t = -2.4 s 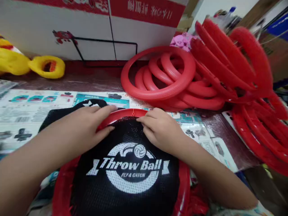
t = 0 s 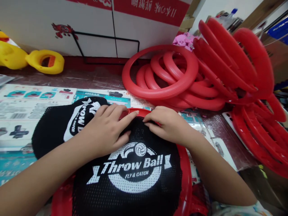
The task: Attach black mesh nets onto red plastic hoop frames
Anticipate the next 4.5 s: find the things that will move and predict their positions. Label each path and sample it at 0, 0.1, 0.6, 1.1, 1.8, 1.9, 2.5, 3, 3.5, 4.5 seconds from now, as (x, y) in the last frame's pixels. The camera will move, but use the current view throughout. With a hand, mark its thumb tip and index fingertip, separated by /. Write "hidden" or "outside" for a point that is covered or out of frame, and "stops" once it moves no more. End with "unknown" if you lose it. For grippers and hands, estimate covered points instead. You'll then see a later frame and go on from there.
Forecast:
red plastic hoop frame: (122, 179) (122, 179) (123, 177) (122, 176) (122, 177) (122, 177) (120, 175) (119, 176) (114, 179) (114, 178)
black Throw Ball mesh net: (129, 168) (129, 168) (130, 166) (129, 167) (129, 169) (128, 169) (127, 169) (127, 170) (120, 174) (119, 175)
left hand: (128, 128)/(135, 113) (127, 130)/(139, 115) (127, 130)/(139, 117) (126, 130)/(141, 116) (126, 132)/(135, 117) (125, 133)/(138, 117) (125, 133)/(138, 118) (125, 131)/(138, 119) (121, 119)/(126, 105) (119, 125)/(137, 120)
right hand: (147, 122)/(144, 124) (150, 118)/(144, 120) (153, 115)/(145, 117) (150, 117)/(145, 117) (147, 126)/(140, 119) (150, 122)/(143, 118) (154, 117)/(148, 110) (153, 115)/(147, 109) (145, 129)/(141, 118) (149, 118)/(142, 115)

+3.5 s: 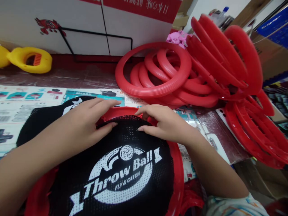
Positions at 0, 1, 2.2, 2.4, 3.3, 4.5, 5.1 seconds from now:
red plastic hoop frame: (107, 179) (108, 178) (106, 175) (106, 174) (111, 171) stops
left hand: (114, 118)/(119, 103) (113, 124)/(131, 118) (114, 115)/(120, 105) (113, 116)/(115, 103) (126, 132)/(128, 111) stops
right hand: (139, 127)/(135, 116) (144, 116)/(137, 113) (141, 123)/(144, 123) (142, 120)/(144, 122) (135, 126)/(141, 124) (140, 114)/(145, 120) (140, 115)/(143, 120)

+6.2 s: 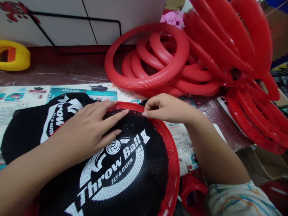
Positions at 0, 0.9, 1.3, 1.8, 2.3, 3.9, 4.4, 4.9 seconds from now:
red plastic hoop frame: (106, 169) (106, 169) (106, 169) (105, 169) (106, 171) hidden hidden (15, 17)
black Throw Ball mesh net: (108, 168) (108, 168) (107, 168) (108, 168) (109, 170) hidden hidden (53, 40)
left hand: (119, 129)/(126, 110) (118, 127)/(125, 110) (118, 128)/(125, 110) (118, 128)/(125, 110) (118, 124)/(121, 104) unknown
right hand: (142, 115)/(147, 118) (145, 114)/(150, 117) (147, 116)/(151, 118) (148, 115)/(150, 118) (138, 110)/(141, 114) unknown

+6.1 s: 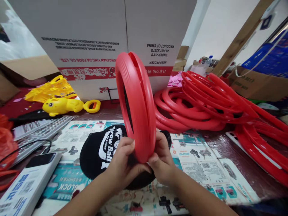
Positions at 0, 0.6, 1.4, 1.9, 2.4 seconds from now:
red plastic hoop frame: (142, 107) (139, 105) (118, 172) (125, 157) (121, 164)
black Throw Ball mesh net: (128, 110) (149, 107) (130, 152) (131, 145) (116, 155)
ribbed red cover ring: (133, 108) (144, 107) (126, 197) (129, 179) (120, 186)
left hand: (147, 164)/(141, 147) (134, 146)/(124, 131) unknown
right hand: (150, 156)/(145, 138) (147, 167)/(135, 121) (167, 153)/(178, 136) (153, 151)/(162, 156) (124, 193)/(134, 170)

